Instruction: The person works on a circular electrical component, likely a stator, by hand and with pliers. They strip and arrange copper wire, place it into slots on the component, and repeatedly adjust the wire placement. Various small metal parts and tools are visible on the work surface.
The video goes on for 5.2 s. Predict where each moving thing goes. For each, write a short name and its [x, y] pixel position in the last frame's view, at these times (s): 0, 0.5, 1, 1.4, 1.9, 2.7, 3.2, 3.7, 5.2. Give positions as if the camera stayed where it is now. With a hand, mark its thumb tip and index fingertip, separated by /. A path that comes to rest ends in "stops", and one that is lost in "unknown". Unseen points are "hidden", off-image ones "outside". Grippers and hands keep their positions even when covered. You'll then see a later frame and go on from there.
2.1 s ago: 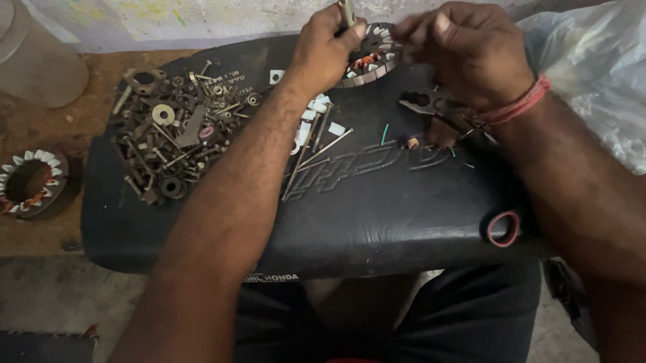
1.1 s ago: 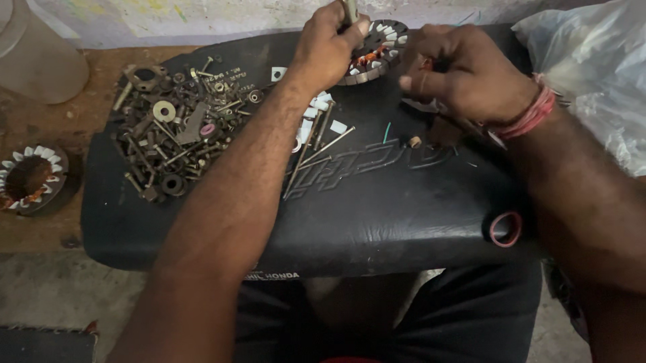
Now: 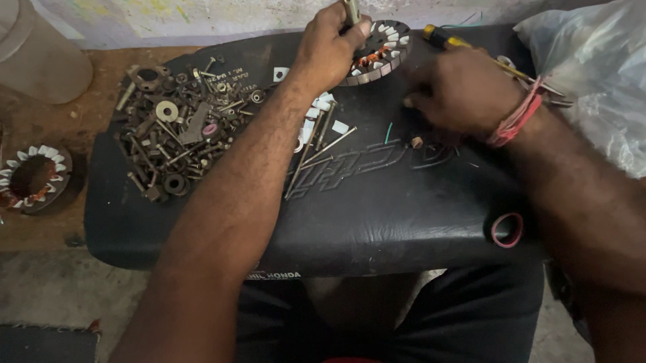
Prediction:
right hand: [416, 102]/[414, 85] [458, 7]/[443, 12] [406, 110]/[407, 93] [446, 21]/[429, 35] [407, 105]/[417, 83] outside/[488, 8] [408, 85]/[417, 91] [456, 2]/[435, 12] [446, 8]/[436, 13]

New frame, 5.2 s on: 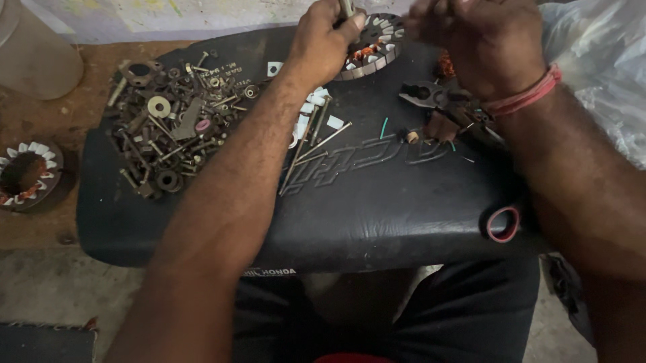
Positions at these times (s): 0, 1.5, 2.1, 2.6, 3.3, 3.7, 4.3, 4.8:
right hand: outside/[435, 3] outside/[439, 5] [406, 85]/[417, 50] [414, 54]/[417, 57] [398, 92]/[403, 76] [440, 8]/outside [435, 65]/[438, 69] [424, 34]/[424, 40]

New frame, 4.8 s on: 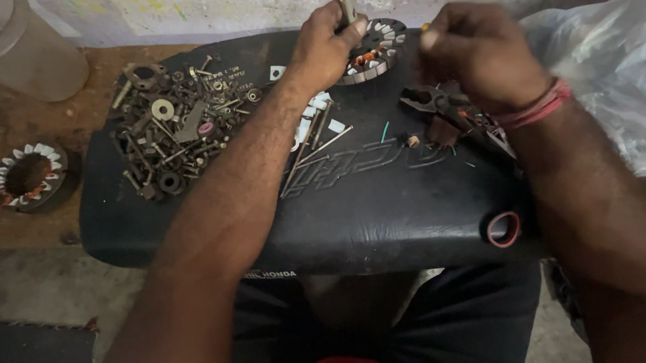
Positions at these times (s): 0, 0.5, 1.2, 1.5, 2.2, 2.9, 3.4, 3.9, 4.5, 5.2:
left hand: [362, 21]/[359, 19] [360, 23]/[357, 23] [361, 23]/[358, 20] [360, 23]/[358, 24] [358, 22]/[355, 28] [355, 13]/outside [440, 103]/outside [417, 57]/[415, 31] [407, 36]/outside [421, 54]/[419, 23]
right hand: [424, 37]/[423, 43] outside/[483, 7] [412, 94]/[423, 106] [457, 5]/[441, 1] [414, 46]/[422, 46] outside [482, 54]/[422, 56] [482, 74]/[405, 53] [460, 69]/[411, 18] [463, 72]/[391, 50]

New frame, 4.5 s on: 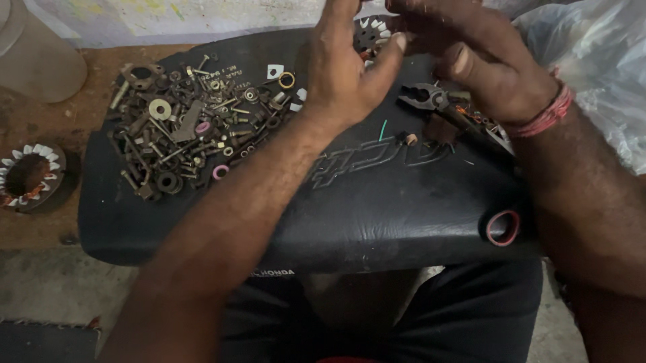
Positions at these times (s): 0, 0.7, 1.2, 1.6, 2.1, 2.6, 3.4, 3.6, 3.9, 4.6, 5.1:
left hand: [406, 31]/outside [420, 51]/[418, 18] [392, 48]/[406, 24] [406, 53]/[406, 29] [413, 52]/[406, 37] [397, 59]/[399, 36] [384, 44]/[392, 10] [427, 73]/outside [423, 64]/[411, 41] [398, 60]/[402, 42] [400, 68]/outside
right hand: [460, 67]/[409, 13] [463, 69]/[389, 47] [443, 92]/[384, 42] [465, 66]/[398, 50] [472, 58]/[413, 53] [466, 59]/[401, 52] [501, 32]/[419, 27] [494, 34]/[418, 30] [476, 73]/[411, 68] [461, 57]/[400, 48] [485, 53]/[413, 45]

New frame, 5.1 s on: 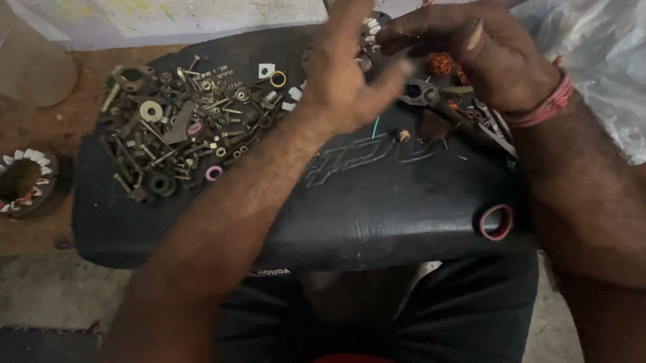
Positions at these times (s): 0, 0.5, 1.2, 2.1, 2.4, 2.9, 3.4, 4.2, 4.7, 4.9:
thin copper wire bundle: [428, 4] hidden hidden hidden [383, 40] [394, 48] hidden hidden [409, 28] [410, 26]
left hand: [394, 65]/outside [415, 65]/[407, 30] [429, 71]/outside [373, 30]/outside [401, 44]/outside [425, 56]/[417, 23] [384, 27]/outside [382, 35]/outside [376, 26]/outside [398, 41]/outside
right hand: [479, 47]/[407, 41] [441, 74]/[394, 66] [512, 7]/outside [455, 33]/[412, 27] [420, 36]/[420, 44] [429, 26]/[427, 54] [380, 99]/[397, 8] [390, 68]/[388, 12] [418, 32]/[419, 32] [414, 32]/[420, 36]

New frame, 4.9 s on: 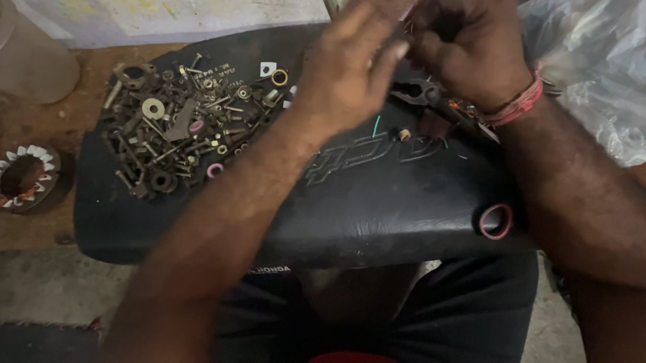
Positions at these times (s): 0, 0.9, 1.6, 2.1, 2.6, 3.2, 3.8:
thin copper wire bundle: [409, 26] [387, 54] [395, 35] [392, 30] [389, 24] [390, 30] hidden
left hand: [397, 40]/outside [385, 29]/[386, 23] [394, 31]/[389, 25] [393, 34]/[385, 40] [396, 36]/[389, 33] [383, 30]/[387, 17] [386, 34]/[388, 26]

